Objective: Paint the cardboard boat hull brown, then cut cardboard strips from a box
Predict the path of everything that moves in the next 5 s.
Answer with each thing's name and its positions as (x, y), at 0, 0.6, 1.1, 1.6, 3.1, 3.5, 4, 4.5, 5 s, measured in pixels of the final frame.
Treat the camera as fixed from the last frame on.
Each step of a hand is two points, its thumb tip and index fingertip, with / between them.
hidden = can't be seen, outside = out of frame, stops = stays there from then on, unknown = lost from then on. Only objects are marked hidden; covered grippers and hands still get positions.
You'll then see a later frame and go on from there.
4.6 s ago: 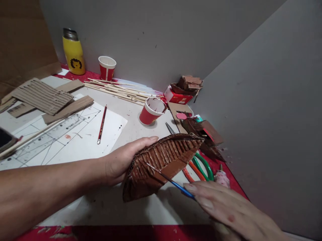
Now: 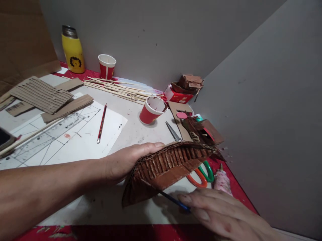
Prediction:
brown cardboard boat hull: (165, 169) (163, 169) (163, 168) (164, 168) (144, 170) (148, 168) (161, 161) (111, 36) hidden
blue paintbrush: hidden hidden hidden (190, 178) (279, 196) (308, 207) outside (309, 199) (182, 193)
left hand: (165, 143)/(177, 158) (166, 143)/(179, 160) (167, 143)/(179, 159) (163, 142)/(180, 156) (155, 133)/(162, 151) (159, 131)/(163, 145) (150, 122)/(174, 134) unknown

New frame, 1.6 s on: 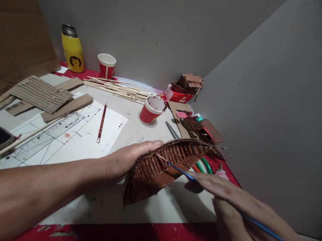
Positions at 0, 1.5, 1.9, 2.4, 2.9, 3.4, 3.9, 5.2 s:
brown cardboard boat hull: (164, 167) (144, 170) (148, 167) (161, 161) (112, 35) hidden hidden hidden
blue paintbrush: (190, 177) (279, 195) (309, 207) outside (311, 199) (184, 194) (206, 229) (222, 145)
left hand: (163, 142)/(180, 155) (155, 132)/(162, 150) (159, 131)/(163, 144) (150, 122)/(174, 134) unknown
right hand: (214, 200)/(197, 186) (265, 187)/(263, 181) (277, 191)/(277, 180) (273, 187)/(291, 174) (268, 181)/(269, 167) (178, 208)/(164, 195) outside/(186, 233) (209, 163)/(190, 136)

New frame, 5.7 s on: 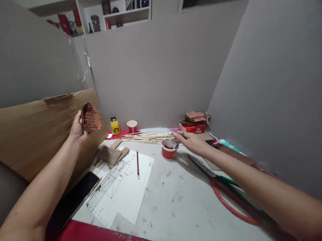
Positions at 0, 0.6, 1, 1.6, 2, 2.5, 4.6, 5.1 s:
brown cardboard boat hull: (91, 118) (91, 118) (91, 119) (93, 120) (96, 122) (115, 125) (181, 158) (181, 158)
blue paintbrush: (177, 144) (179, 140) (155, 130) (134, 129) (134, 126) stops
red paper cup of brown paint: (169, 149) (169, 149) (148, 140) (128, 138) stops
large flattened cardboard box: (45, 137) (45, 137) (45, 137) (45, 137) (45, 137) (45, 137) hidden (81, 142)
left hand: (81, 111)/(90, 111) (80, 111)/(89, 112) (81, 112)/(90, 113) (85, 113)/(92, 115) (87, 115)/(92, 116) (105, 115)/(109, 117) unknown
right hand: (173, 133)/(172, 136) (167, 151)/(174, 131) (144, 144)/(153, 125) (126, 135)/(127, 131) (128, 139)/(134, 126) unknown

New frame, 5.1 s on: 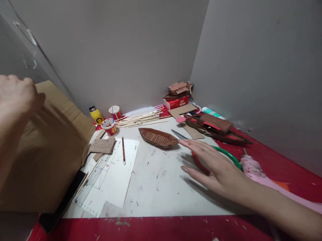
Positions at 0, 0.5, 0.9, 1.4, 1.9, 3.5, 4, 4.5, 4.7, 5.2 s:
brown cardboard boat hull: (158, 139) (158, 139) (158, 139) (174, 144) (183, 149) (144, 143) (144, 145) (138, 136) (141, 138) (149, 143)
large flattened cardboard box: (45, 147) (83, 134) stops
left hand: (49, 93)/(29, 87) (141, 127)/(130, 115) (142, 129)/(137, 122) (148, 142)/(143, 122) (156, 156)/(142, 122) (148, 155)/(132, 130) (147, 154)/(131, 132) (142, 142)/(128, 127) (138, 140)/(133, 128) (141, 146)/(142, 134)
right hand: (185, 165)/(178, 142) (190, 152)/(195, 126) (181, 150)/(187, 130) (184, 162)/(199, 123) (202, 177)/(221, 123) unknown

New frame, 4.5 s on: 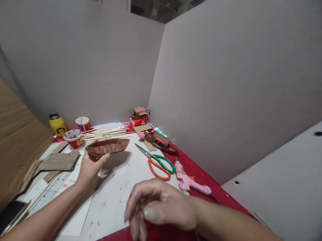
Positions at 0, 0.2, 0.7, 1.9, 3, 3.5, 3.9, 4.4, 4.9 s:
brown cardboard boat hull: (107, 148) (110, 150) (117, 155) (122, 160) (124, 158) (122, 160) (124, 159) stops
left hand: (111, 153)/(99, 139) (108, 151)/(102, 141) (110, 157)/(111, 146) (117, 161)/(113, 151) (119, 163)/(116, 153) (118, 163)/(117, 151) (120, 164)/(118, 153) (121, 164)/(118, 150) (119, 164)/(119, 153)
right hand: outside/(125, 234) (131, 192)/(126, 190) (137, 165)/(146, 143) (135, 169)/(143, 144) (137, 165)/(145, 143) (135, 168)/(141, 145) (136, 167)/(144, 144) (135, 168)/(145, 143) (135, 170)/(144, 143)

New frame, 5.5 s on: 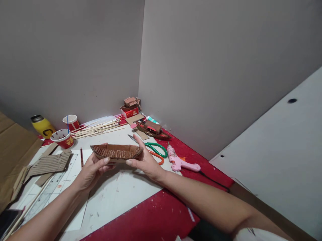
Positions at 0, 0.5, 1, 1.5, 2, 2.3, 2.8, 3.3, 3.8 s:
brown cardboard boat hull: (117, 153) (117, 153) (118, 152) (117, 153) (116, 152) (107, 146) (109, 147) (102, 144) (105, 147)
left hand: (111, 158)/(109, 146) (112, 158)/(109, 144) (112, 158)/(107, 143) (110, 156)/(107, 143) (108, 155)/(105, 142) (103, 151)/(96, 138) (105, 155)/(96, 139) (100, 149)/(93, 142) (102, 151)/(94, 142)
right hand: (128, 162)/(135, 135) (128, 161)/(134, 135) (129, 159)/(135, 134) (129, 160)/(136, 133) (129, 161)/(135, 133) (129, 157)/(134, 135) (129, 154)/(133, 137) (125, 163)/(126, 147) (124, 177)/(120, 156)

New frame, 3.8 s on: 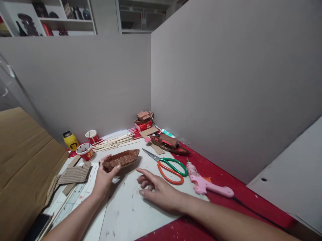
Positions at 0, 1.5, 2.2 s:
left hand: (119, 164)/(111, 155) (123, 165)/(106, 150) (121, 165)/(107, 151)
right hand: (140, 194)/(135, 170) (171, 148)/(173, 126) (171, 138)/(173, 128)

